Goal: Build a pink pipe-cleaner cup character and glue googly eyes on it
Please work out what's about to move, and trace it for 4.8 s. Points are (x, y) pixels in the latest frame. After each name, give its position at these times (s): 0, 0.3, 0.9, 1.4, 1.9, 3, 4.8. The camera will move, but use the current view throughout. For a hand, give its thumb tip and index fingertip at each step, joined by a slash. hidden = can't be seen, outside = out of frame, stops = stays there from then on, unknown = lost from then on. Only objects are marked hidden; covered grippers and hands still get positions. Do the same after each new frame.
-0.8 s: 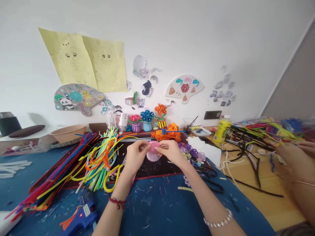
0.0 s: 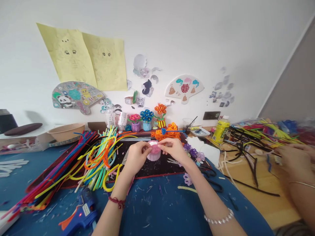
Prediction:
pink pipe-cleaner coil: (155, 149) (155, 150) (157, 147) (161, 145) (159, 148) (157, 147) (145, 166)
left hand: (152, 149)/(152, 151) (153, 150)/(153, 152) (153, 148)/(153, 150) (158, 146)/(157, 147) (159, 148)/(157, 150) (155, 143)/(154, 144) unknown
right hand: (157, 146)/(157, 146) (155, 150)/(157, 151) (155, 152)/(157, 154) (162, 140)/(157, 149) (157, 146)/(158, 147) (158, 146)/(157, 146) (146, 167)/(149, 166)

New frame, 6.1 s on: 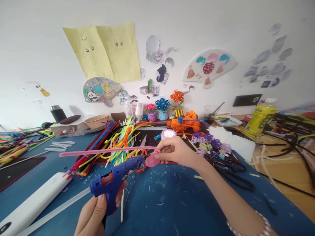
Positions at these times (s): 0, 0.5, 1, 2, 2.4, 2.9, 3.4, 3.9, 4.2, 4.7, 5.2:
pink pipe-cleaner coil: (153, 160) (153, 160) (153, 159) (155, 156) (156, 156) (156, 155) (161, 146) (161, 145) (161, 145) (162, 144) (171, 132)
blue hot glue gun: (115, 180) (117, 179) (116, 179) (114, 180) (113, 181) (114, 182) (88, 198) (75, 219) (94, 189) stops
left hand: (112, 176)/(122, 187) (107, 186)/(110, 176) (113, 178)/(122, 188) (114, 173)/(120, 192) (113, 173)/(119, 192) (113, 174)/(120, 193) (80, 215)/(82, 202) (120, 182)/(116, 188) (114, 168)/(118, 170) (138, 145)/(139, 145) (160, 128)/(157, 133)
right hand: (154, 163)/(157, 158) (154, 162)/(156, 158) (154, 161)/(156, 158) (155, 156)/(157, 155) (155, 156)/(158, 155) (157, 157)/(159, 153) (163, 146)/(164, 145) (163, 144)/(165, 145) (163, 144)/(163, 144) (162, 144)/(164, 144) (173, 133)/(173, 132)

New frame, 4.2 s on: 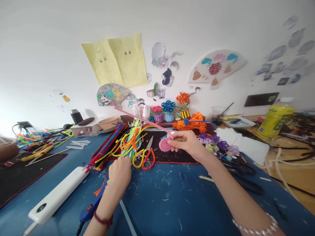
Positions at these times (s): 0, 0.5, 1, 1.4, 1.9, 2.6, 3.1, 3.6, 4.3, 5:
pink pipe-cleaner coil: (165, 144) (167, 144) (175, 133) (175, 131) (175, 130) (171, 129) (169, 132) (168, 133) (170, 135) (172, 136)
left hand: (124, 165)/(127, 167) (145, 144)/(146, 144) (165, 129)/(162, 133) (167, 131)/(167, 137) (170, 132)/(169, 135) (168, 133)/(167, 133) (168, 134)/(165, 137) (168, 135)/(165, 138) (169, 137)/(166, 139) (170, 137)/(167, 140)
right hand: (167, 143)/(168, 144) (167, 144)/(169, 144) (177, 134)/(178, 133) (177, 134)/(179, 133) (178, 130)/(182, 133) (175, 132)/(177, 132) (177, 129)/(175, 132) (173, 134)/(168, 128) (174, 133)/(170, 130) (171, 140)/(171, 138)

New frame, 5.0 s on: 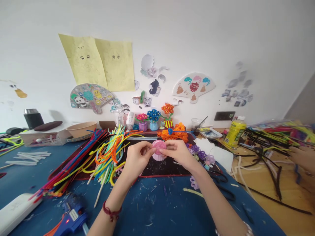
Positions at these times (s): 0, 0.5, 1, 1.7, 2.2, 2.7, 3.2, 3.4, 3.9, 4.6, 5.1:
pink pipe-cleaner coil: (159, 147) (159, 143) (159, 147) (160, 146) (160, 146) (159, 147) (161, 160) (162, 162) (162, 163) (162, 161) (163, 165)
left hand: (158, 149)/(154, 153) (159, 147)/(156, 148) (157, 148)/(155, 152) (160, 149)/(153, 152) (160, 149)/(154, 150) (158, 149)/(153, 154) (159, 159)/(154, 165) (160, 162)/(155, 167) (161, 162)/(155, 168) (161, 158)/(156, 164) (162, 161)/(156, 169)
right hand: (158, 152)/(159, 150) (159, 145)/(159, 145) (158, 148)/(158, 148) (159, 147)/(160, 148) (160, 146)/(159, 146) (162, 144)/(160, 140) (162, 157)/(163, 157) (162, 159)/(164, 160) (161, 161)/(162, 162) (161, 165)/(163, 162) (164, 155)/(166, 164)

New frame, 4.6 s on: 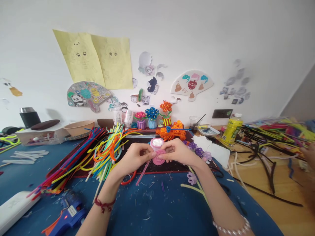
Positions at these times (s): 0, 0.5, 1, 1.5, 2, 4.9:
pink pipe-cleaner coil: (159, 158) (160, 162) (157, 147) (161, 148) (160, 151) (145, 169)
left hand: (158, 154)/(153, 161) (159, 158)/(153, 165) (153, 146)/(150, 152) (152, 148)/(150, 154) (152, 149)/(149, 157) unknown
right hand: (158, 161)/(160, 159) (161, 151)/(163, 160) (165, 138)/(157, 141) (165, 139)/(162, 150) (177, 135)/(157, 141) (146, 165)/(149, 165)

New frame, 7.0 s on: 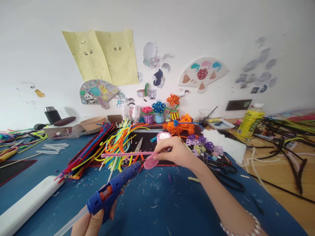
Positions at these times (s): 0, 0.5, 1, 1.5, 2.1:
left hand: (110, 191)/(119, 193) (108, 192)/(121, 193) (105, 189)/(118, 195) (110, 184)/(117, 195) (108, 183)/(117, 195)

